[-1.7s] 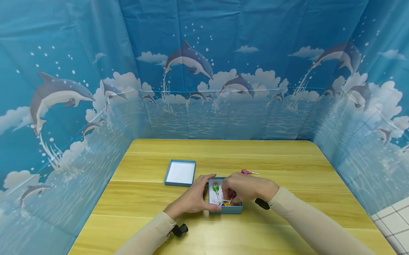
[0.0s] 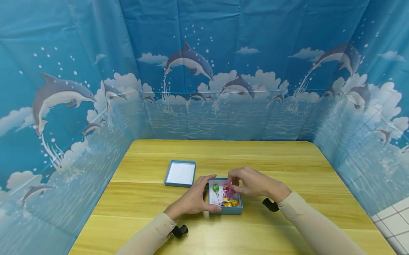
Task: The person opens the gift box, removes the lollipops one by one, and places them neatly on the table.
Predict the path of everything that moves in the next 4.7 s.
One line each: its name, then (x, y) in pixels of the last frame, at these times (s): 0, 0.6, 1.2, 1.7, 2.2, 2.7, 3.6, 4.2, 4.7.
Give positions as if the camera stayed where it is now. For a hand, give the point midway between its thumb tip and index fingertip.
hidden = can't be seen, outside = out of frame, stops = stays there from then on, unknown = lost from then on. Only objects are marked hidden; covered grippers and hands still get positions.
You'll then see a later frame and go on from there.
pink lollipop: (230, 192) (231, 189) (233, 183) (237, 180) (243, 179) (247, 182) (247, 187) stops
right hand: (236, 188) (238, 185) (242, 180) (248, 178) (258, 178) (262, 183) (262, 187) stops

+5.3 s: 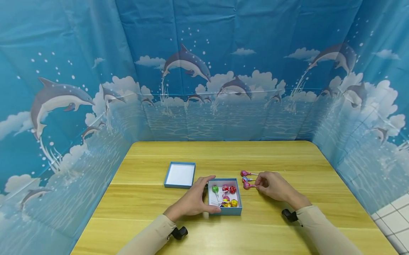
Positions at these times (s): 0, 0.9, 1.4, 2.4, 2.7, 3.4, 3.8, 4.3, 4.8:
right hand: (262, 187) (260, 183) (251, 181) (228, 185) (225, 188) (220, 192) (220, 193) (220, 197) (221, 193)

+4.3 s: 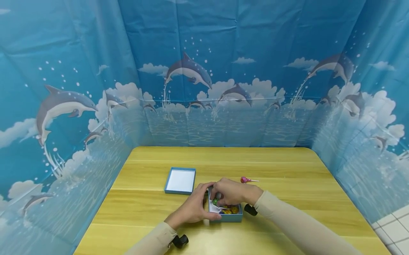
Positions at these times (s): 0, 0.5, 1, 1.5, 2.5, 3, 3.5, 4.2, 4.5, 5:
green lollipop: (215, 201) (216, 200) (218, 195) (221, 188) (227, 181) (235, 182) (244, 185) (248, 190) (249, 193) (250, 195)
right hand: (220, 203) (221, 199) (223, 196) (226, 189) (231, 183) (239, 184) (247, 186) (252, 191) (253, 193) (254, 195)

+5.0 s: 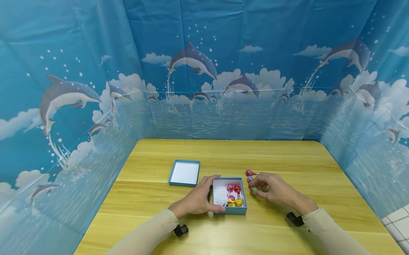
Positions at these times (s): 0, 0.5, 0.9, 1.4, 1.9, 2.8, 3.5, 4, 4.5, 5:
right hand: (259, 190) (258, 192) (259, 192) (259, 192) (259, 192) (253, 187) (236, 193) (234, 199) stops

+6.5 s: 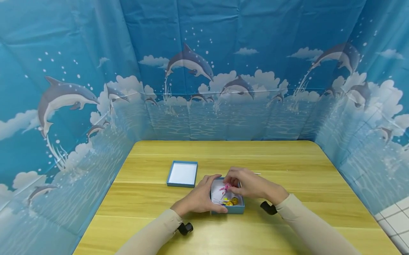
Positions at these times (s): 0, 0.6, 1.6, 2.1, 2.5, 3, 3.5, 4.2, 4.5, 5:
pink lollipop: (229, 186) (236, 181) (247, 176) (251, 175) (255, 176) (256, 177) (258, 180) (257, 186) (255, 189) (254, 193)
right hand: (233, 188) (239, 182) (250, 177) (256, 175) (259, 176) (261, 178) (262, 182) (261, 188) (260, 191) (259, 195)

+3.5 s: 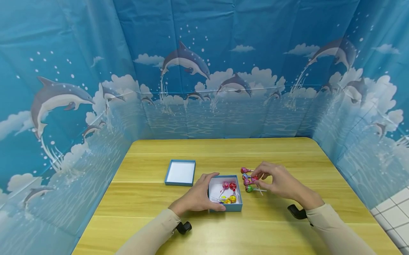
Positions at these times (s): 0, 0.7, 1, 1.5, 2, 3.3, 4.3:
pink lollipop: (255, 178) (254, 184) (252, 187) (251, 191) (251, 194) stops
right hand: (259, 180) (258, 186) (257, 189) (256, 193) stops

